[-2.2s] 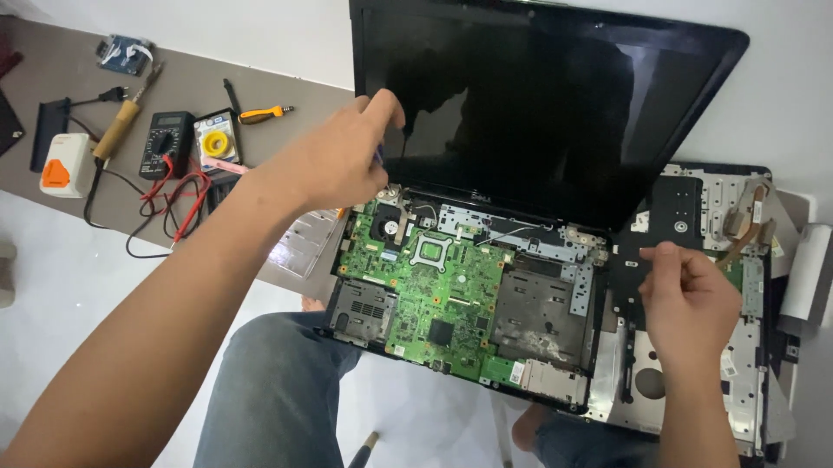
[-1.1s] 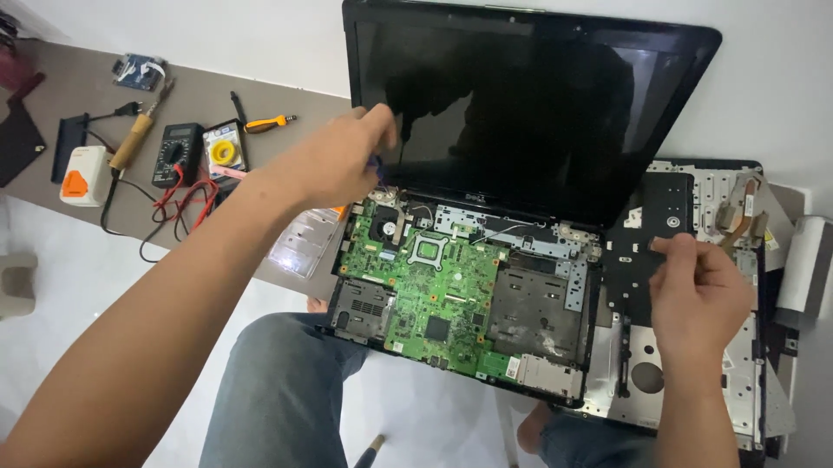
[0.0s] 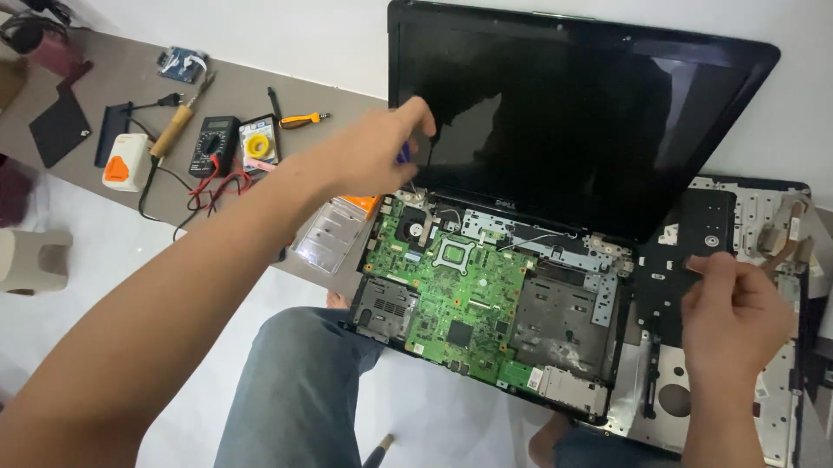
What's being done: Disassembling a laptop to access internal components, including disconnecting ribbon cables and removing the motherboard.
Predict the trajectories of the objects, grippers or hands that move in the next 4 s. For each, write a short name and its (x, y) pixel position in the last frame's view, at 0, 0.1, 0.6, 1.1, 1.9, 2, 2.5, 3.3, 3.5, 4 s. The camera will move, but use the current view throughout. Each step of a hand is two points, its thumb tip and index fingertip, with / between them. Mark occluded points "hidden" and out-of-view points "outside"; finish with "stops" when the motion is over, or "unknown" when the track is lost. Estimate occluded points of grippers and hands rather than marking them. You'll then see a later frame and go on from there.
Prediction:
blue-handled screwdriver: (405, 155) hidden hidden hidden hidden hidden (293, 236) (336, 329) (323, 322) (292, 316)
left hand: (407, 168)/(423, 133) (428, 155)/(407, 134) (403, 164)/(399, 148) (405, 161)/(416, 163) (435, 151)/(423, 160) (420, 146)/(407, 153) (279, 222)/(261, 243) (331, 342)/(308, 331) (337, 315)/(310, 326) (316, 309)/(323, 336)
right hand: (723, 256)/(694, 270) (722, 255)/(693, 267) (718, 249)/(694, 261) (713, 249)/(692, 261) (717, 263)/(700, 275) (724, 263)/(706, 274) (714, 267)/(701, 273) (682, 264)/(669, 265) (697, 287)/(690, 293) (784, 341)/(768, 342)

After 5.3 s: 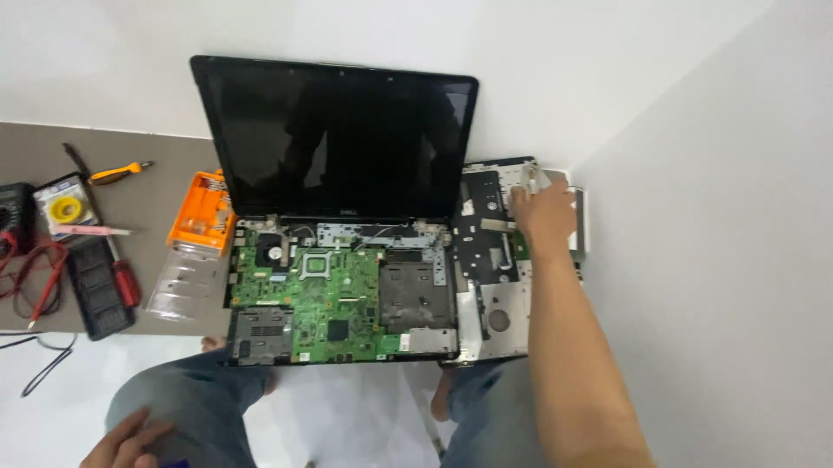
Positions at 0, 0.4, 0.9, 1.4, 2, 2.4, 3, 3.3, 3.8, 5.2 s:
black Dell laptop: (344, 239) (344, 239) (344, 239) (344, 239) (359, 244) (358, 242) (364, 261) (359, 281) (361, 294) (345, 231)
blue-handled screwdriver: (172, 464) outside (159, 242) hidden hidden hidden hidden (161, 244) stops
heatsink with copper pipe: (523, 198) (549, 195) (534, 254) (532, 246) stops
left hand: (154, 439)/(173, 430) (149, 435)/(173, 424) (169, 257)/(137, 281) (174, 198)/(155, 184) (310, 78)/(326, 56) (305, 74)/(334, 68) (303, 165)/(344, 151) (315, 334)/(345, 308) (343, 385)/(349, 359) (330, 238)/(339, 216)
right hand: (521, 189)/(557, 190) (542, 188)/(561, 203) (528, 265)/(549, 245) (493, 323)/(516, 313) (420, 360)/(407, 361) (420, 356)/(411, 360) (416, 351)/(409, 354) (416, 354)/(406, 353) (414, 361)/(411, 351) (399, 359)/(398, 330)

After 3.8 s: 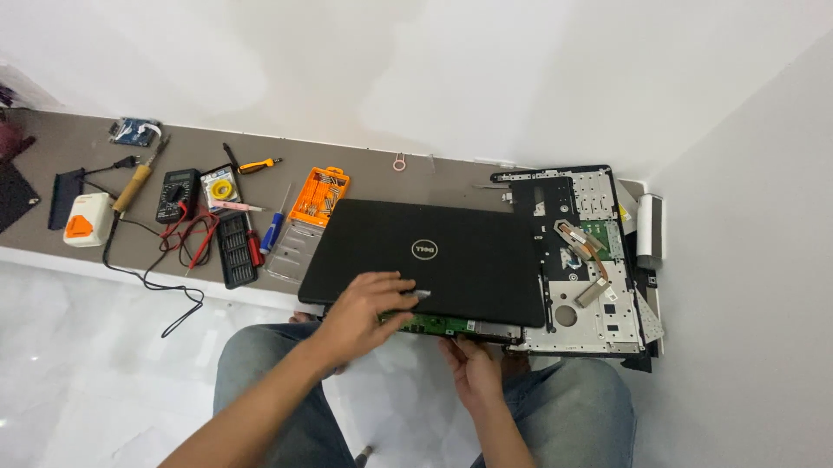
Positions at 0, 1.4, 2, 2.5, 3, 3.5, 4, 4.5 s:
black Dell laptop: (424, 266) (420, 208) (431, 183) (424, 204) (424, 243) (428, 235) (430, 238) (424, 247)
small square CPU chip: hidden (400, 249) (407, 294) (414, 336) (451, 336) (444, 309) (432, 305) (429, 299)
left hand: (405, 322)/(412, 303) (408, 213)/(417, 197) (419, 187)/(426, 162) (413, 198)/(414, 182) (428, 203)/(406, 191) (439, 164)/(415, 186) (444, 170)/(429, 182) (450, 179)/(439, 189)
right hand: (462, 340)/(459, 332) (450, 327)/(450, 308) (362, 296)/(384, 251) (410, 346)/(408, 324) (450, 340)/(445, 330) (447, 317)/(443, 318) (437, 313)/(430, 313) (437, 309)/(433, 308)

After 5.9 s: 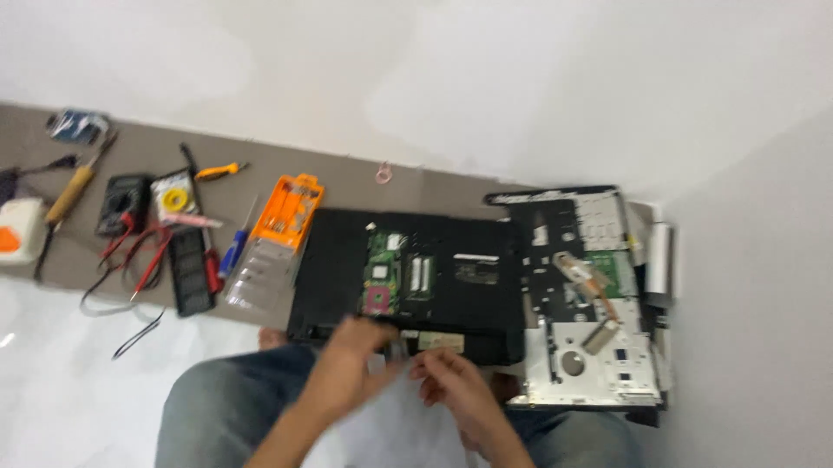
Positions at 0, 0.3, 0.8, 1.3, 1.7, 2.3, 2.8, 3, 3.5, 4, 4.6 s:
heatsink with copper pipe: (590, 290) (590, 290) (590, 290) (590, 290) (590, 290) (590, 290) (590, 290) (590, 290) (590, 290) (589, 292) (473, 265)
small square CPU chip: (396, 347) (378, 295) (376, 294) (382, 291) (382, 290) (164, 238) (154, 189) hidden hidden hidden (174, 179)
left hand: (394, 368)/(393, 338) (374, 310)/(379, 284) (370, 307)/(380, 284) (374, 288)/(377, 285) (373, 293)/(379, 282) (151, 232)/(157, 236) (146, 193)/(155, 195) (156, 203)/(147, 188) (216, 372)/(213, 355) (263, 347)/(260, 341) (263, 341)/(261, 335)
right hand: (429, 361)/(420, 366) (429, 359)/(415, 365) (429, 353)/(415, 360) (433, 353)/(416, 359) (431, 353)/(416, 358) (431, 362)/(414, 368) (439, 360)/(420, 369) (441, 361)/(425, 368) (623, 343)/(634, 341) (597, 327)/(619, 343) (501, 302)/(518, 298)

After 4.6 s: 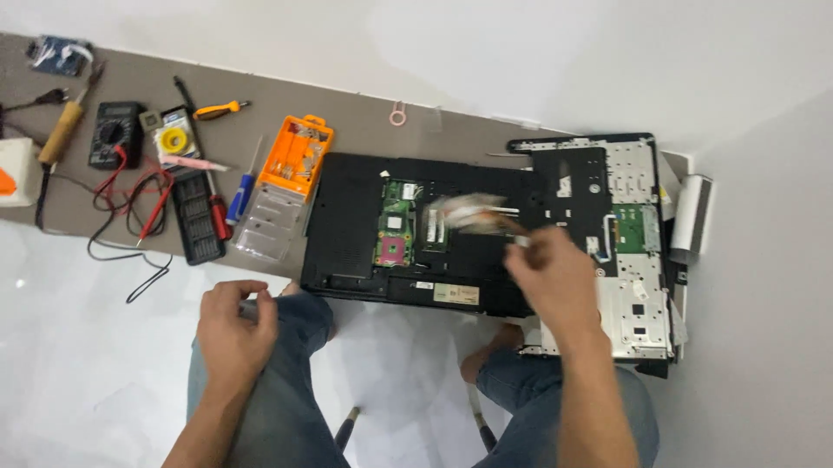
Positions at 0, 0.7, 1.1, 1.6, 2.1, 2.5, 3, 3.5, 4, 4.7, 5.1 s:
heatsink with copper pipe: (484, 217) (375, 228) (372, 244) (382, 251) (423, 232) (478, 219) stops
small square CPU chip: (150, 121) (150, 121) (150, 121) (150, 121) (150, 121) (150, 121) (227, 164) (316, 213) (421, 271) (431, 315) (399, 321)
left hand: (263, 298)/(261, 291) (269, 280)/(262, 282) (334, 267)/(335, 280) (399, 269)/(386, 272) (376, 263)/(386, 250) (152, 152)/(153, 149) (138, 124)/(132, 126) (128, 83)/(116, 81) (408, 288)/(419, 255) (428, 333)/(442, 296) (384, 315)/(454, 301)
right hand: (514, 256)/(531, 252) (407, 209)/(411, 195) (405, 258)/(417, 259) (367, 311)/(384, 305) (425, 289)/(423, 284) (469, 276)/(484, 270) (466, 282)/(480, 266) (469, 281)/(481, 267) (442, 284)/(427, 276) (495, 332)/(458, 324) (558, 285)/(492, 252)

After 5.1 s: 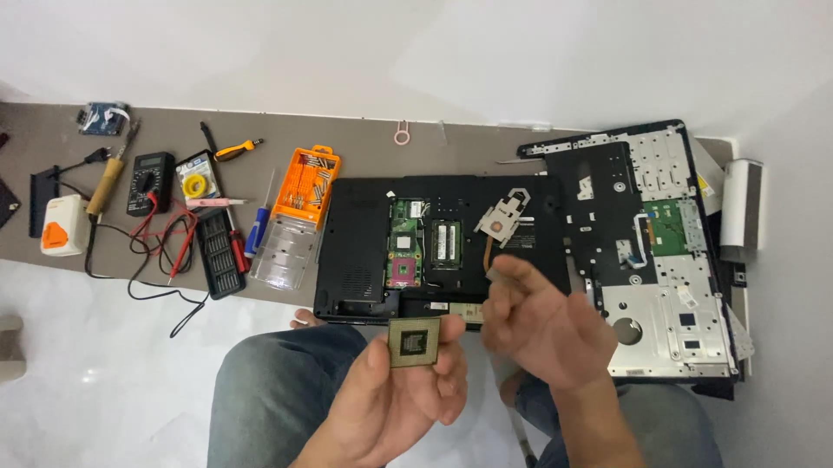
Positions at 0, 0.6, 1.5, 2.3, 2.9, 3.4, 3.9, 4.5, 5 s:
heatsink with copper pipe: (501, 230) (501, 230) (501, 230) (501, 230) (497, 227) (466, 222) (398, 258) (401, 267) (397, 255)
small square CPU chip: (414, 342) (350, 241) (363, 243) (402, 268) (399, 270) hidden hidden hidden hidden
left hand: (378, 340)/(458, 320) (363, 237)/(346, 225) (356, 252)/(351, 217) (397, 270)/(405, 248) (400, 265)/(402, 255) (407, 255)/(410, 251) (369, 256)/(378, 264) (391, 281)/(385, 262) (391, 260)/(381, 243)
right hand: (576, 297)/(500, 264) (595, 235)/(547, 215) (578, 237)/(536, 219) (591, 233)/(555, 217) (497, 281)/(514, 253) (463, 290)/(473, 271) (402, 332)/(408, 310) (375, 339)/(377, 318) (371, 338)/(376, 312)

